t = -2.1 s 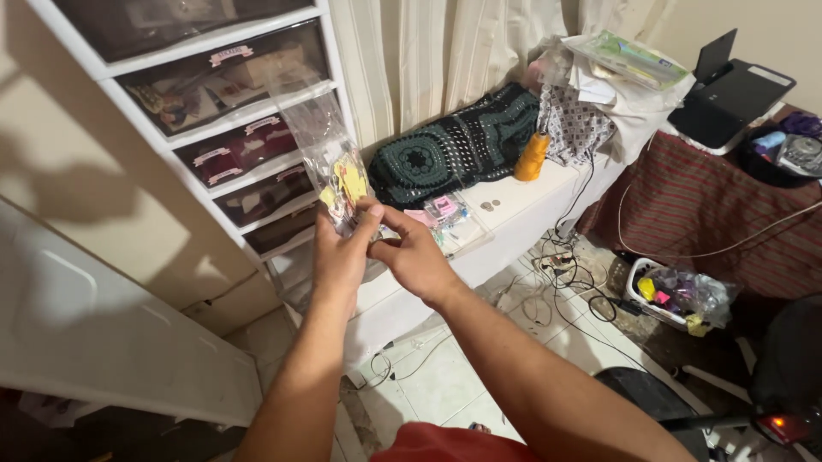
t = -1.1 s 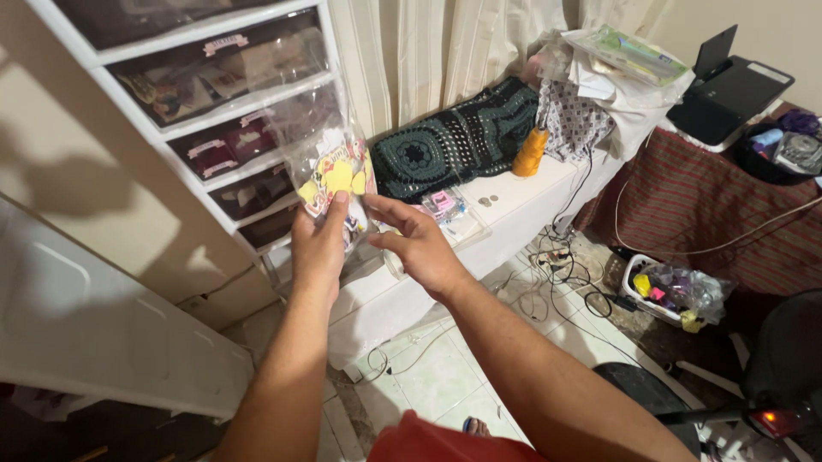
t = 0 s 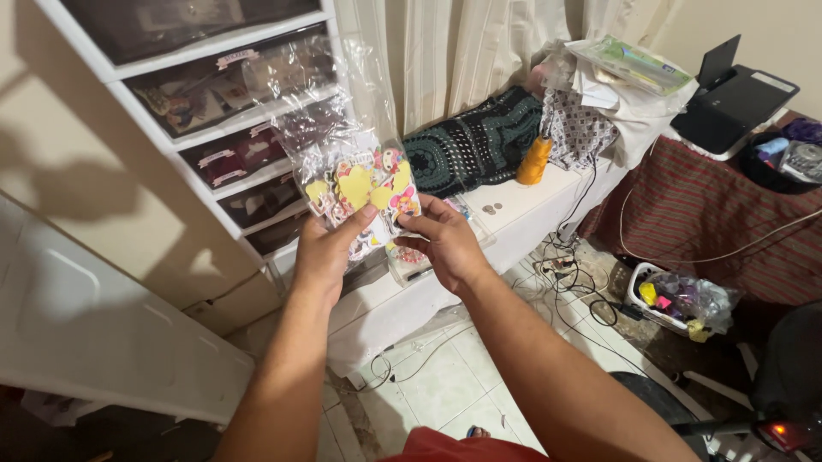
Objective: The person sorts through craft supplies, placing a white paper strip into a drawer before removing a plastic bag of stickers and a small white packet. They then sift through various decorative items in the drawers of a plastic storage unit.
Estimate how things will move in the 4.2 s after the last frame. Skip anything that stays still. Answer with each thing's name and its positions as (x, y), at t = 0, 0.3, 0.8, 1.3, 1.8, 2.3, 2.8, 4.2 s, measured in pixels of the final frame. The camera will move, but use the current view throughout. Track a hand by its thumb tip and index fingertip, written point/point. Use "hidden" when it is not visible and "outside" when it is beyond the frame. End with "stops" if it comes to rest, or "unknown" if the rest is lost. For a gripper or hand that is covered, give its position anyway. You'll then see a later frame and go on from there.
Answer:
clear plastic bag of colorful stickers: (352, 180) (366, 182) (374, 192) (387, 194) (392, 183) (405, 183) (407, 183) (395, 201)
left hand: (370, 210)/(367, 190) (380, 227)/(378, 202) (383, 238)/(384, 214) (368, 231)/(374, 215) (365, 236)/(364, 218) (382, 244)/(385, 225) (390, 241)/(389, 224) (378, 248)/(375, 227)
right hand: (404, 215)/(398, 198) (400, 223)/(396, 205) (399, 224)/(397, 206) (404, 209)/(399, 195) (401, 210)/(398, 197) (413, 203)/(416, 196) (413, 202)/(412, 200) (399, 215)/(397, 209)

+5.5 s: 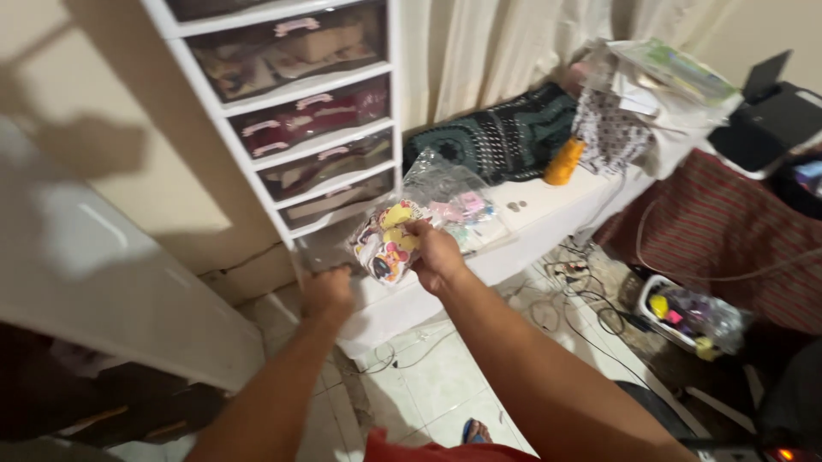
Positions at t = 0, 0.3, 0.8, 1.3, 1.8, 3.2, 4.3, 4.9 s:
clear plastic bag of colorful stickers: (403, 228) (366, 242) (350, 241) (344, 236) (340, 238) stops
shallow smoky plastic drawer, nearly empty: (337, 261) (349, 268) (347, 270) (349, 257) (356, 254) (355, 255) (358, 256) (347, 251)
left hand: (339, 286)/(348, 273) (344, 301)/(345, 297) (342, 304)/(329, 278) (341, 297)/(334, 259) (345, 289)/(339, 249) (355, 294)/(353, 284) (356, 294)/(350, 283) (333, 271)/(329, 258)
right hand: (412, 224)/(401, 224) (375, 237)/(374, 236) (357, 234)/(352, 232) (367, 239)/(362, 236) (359, 250)/(370, 234) (384, 275)/(370, 245) (378, 276)/(376, 266) (390, 271)/(384, 238)

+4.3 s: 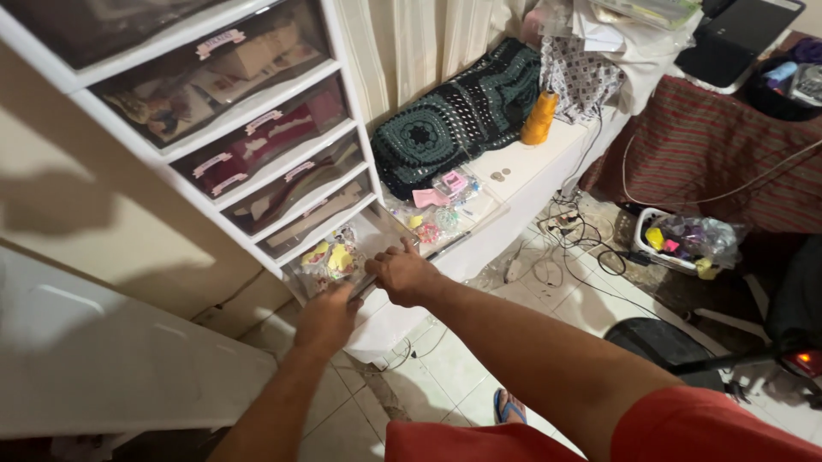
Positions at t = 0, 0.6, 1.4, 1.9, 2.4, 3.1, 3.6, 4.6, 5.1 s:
small white-backed packet with pink item: (453, 182) (453, 182) (453, 182) (453, 182) (453, 182) (453, 182) (453, 182) (442, 175) (457, 151)
shallow smoky plastic drawer, nearly empty: (353, 262) (341, 258) (335, 240) (338, 233) stops
left hand: (359, 302)/(350, 292) (330, 283)/(324, 270) (331, 270)/(336, 249) (314, 261)/(313, 245) (318, 256)/(313, 250) (314, 248)/(307, 248) (310, 248)/(307, 244) (313, 238)/(311, 237) (319, 240)/(314, 235)
right hand: (377, 279)/(373, 269) (388, 272)/(375, 239) (417, 288)/(413, 263) (404, 288)/(399, 260) (426, 306)/(424, 283) (451, 285)/(448, 263) (440, 251)/(441, 232) (442, 187)/(456, 172) (461, 156)/(464, 156)

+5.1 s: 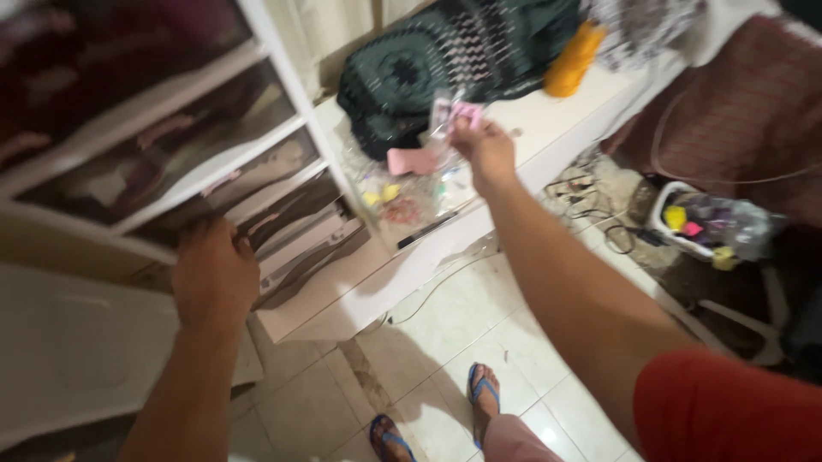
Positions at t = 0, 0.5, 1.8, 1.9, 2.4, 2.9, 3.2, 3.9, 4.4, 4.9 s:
small white-backed packet with pink item: (456, 117) (454, 155) (521, 230) (523, 237) (512, 251) (479, 255) (527, 271) (529, 251) (526, 265) (506, 272)
left hand: (242, 240)/(235, 232) (421, 180)/(417, 165) (483, 199)/(490, 197) (482, 202)/(490, 203) (460, 221)/(460, 205) (455, 213)/(448, 180) (485, 240)/(475, 203) (462, 250)/(450, 220) (472, 256)/(455, 221) (442, 249)/(444, 241)
right hand: (462, 121)/(466, 120) (475, 163)/(473, 154) (543, 214)/(524, 208) (541, 218)/(522, 209) (522, 232)/(498, 217) (509, 277)/(502, 226) (529, 242)/(511, 225) (524, 250)/(505, 244) (532, 262)/(528, 255) (513, 250)/(509, 260)

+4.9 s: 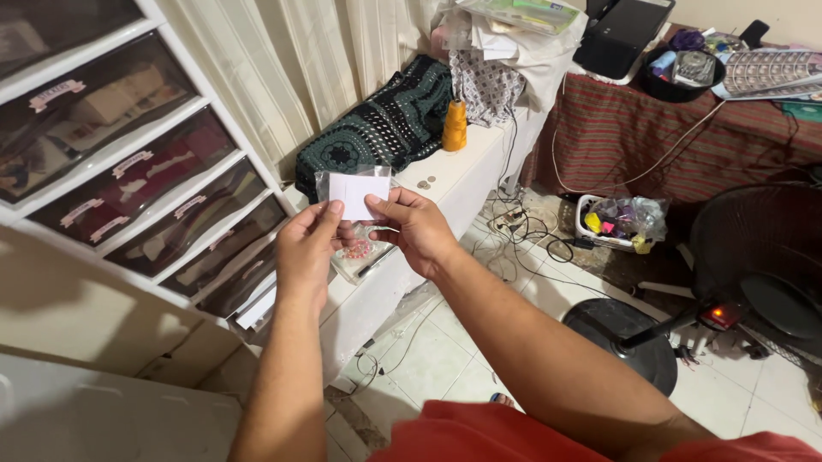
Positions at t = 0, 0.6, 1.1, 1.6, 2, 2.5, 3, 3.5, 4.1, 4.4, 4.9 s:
small white-backed packet with pink item: (356, 195) (374, 192) (379, 195) (398, 197) (403, 195) (402, 193) (401, 194) (410, 198) (413, 205) stops
shallow smoky drawer with pink label: (186, 218) (186, 218) (186, 218) (186, 218) (186, 218) (196, 211) (203, 226) (207, 205) (202, 214) stops
left hand: (338, 204)/(345, 207) (253, 295)/(270, 299) (177, 284)/(200, 266) (192, 242)/(226, 247) (178, 226)/(202, 228) (153, 208)/(187, 217) (153, 226)/(195, 234) (174, 213)/(186, 212) (108, 203)/(109, 181) (115, 203)/(107, 166) (84, 169)/(109, 171)
right hand: (373, 198)/(376, 205) (392, 193)/(392, 198) (395, 195)/(395, 201) (414, 200)/(417, 206) (419, 195)/(422, 202) (419, 194)/(422, 201) (417, 196)/(422, 203) (424, 200)/(429, 208) stops

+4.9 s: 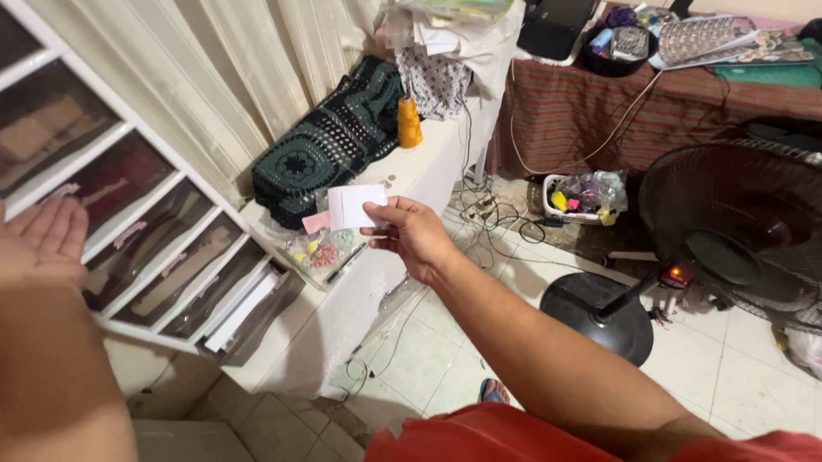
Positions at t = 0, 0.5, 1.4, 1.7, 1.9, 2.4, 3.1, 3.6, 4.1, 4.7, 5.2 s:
small white-backed packet with pink item: (355, 207) (346, 209) (341, 194) (336, 194) (329, 201) (314, 192) (239, 178) (234, 182) (223, 188) (232, 194) (226, 195)
deep smoky drawer labeled Stickers: (45, 128) (27, 139) (58, 175) (53, 177) (46, 185) (61, 188) (49, 184) (47, 187) (50, 188) (78, 190) (76, 193)
left hand: outside/(30, 209) outside outside/(4, 219) (0, 231)/(14, 227) (10, 210)/(17, 202) (25, 205)/outside (35, 220)/outside (41, 212)/outside (43, 210)/outside (65, 207)/(11, 184) (63, 214)/(5, 190)
right hand: (370, 205)/(376, 212) (359, 208)/(363, 213) (359, 192)/(365, 201) (358, 189)/(365, 198) (350, 196)/(347, 199) (334, 188)/(320, 191) (257, 180)/(249, 174) (254, 185)/(247, 182) (244, 187)/(236, 186) (249, 194)/(245, 192) (246, 194)/(235, 188)

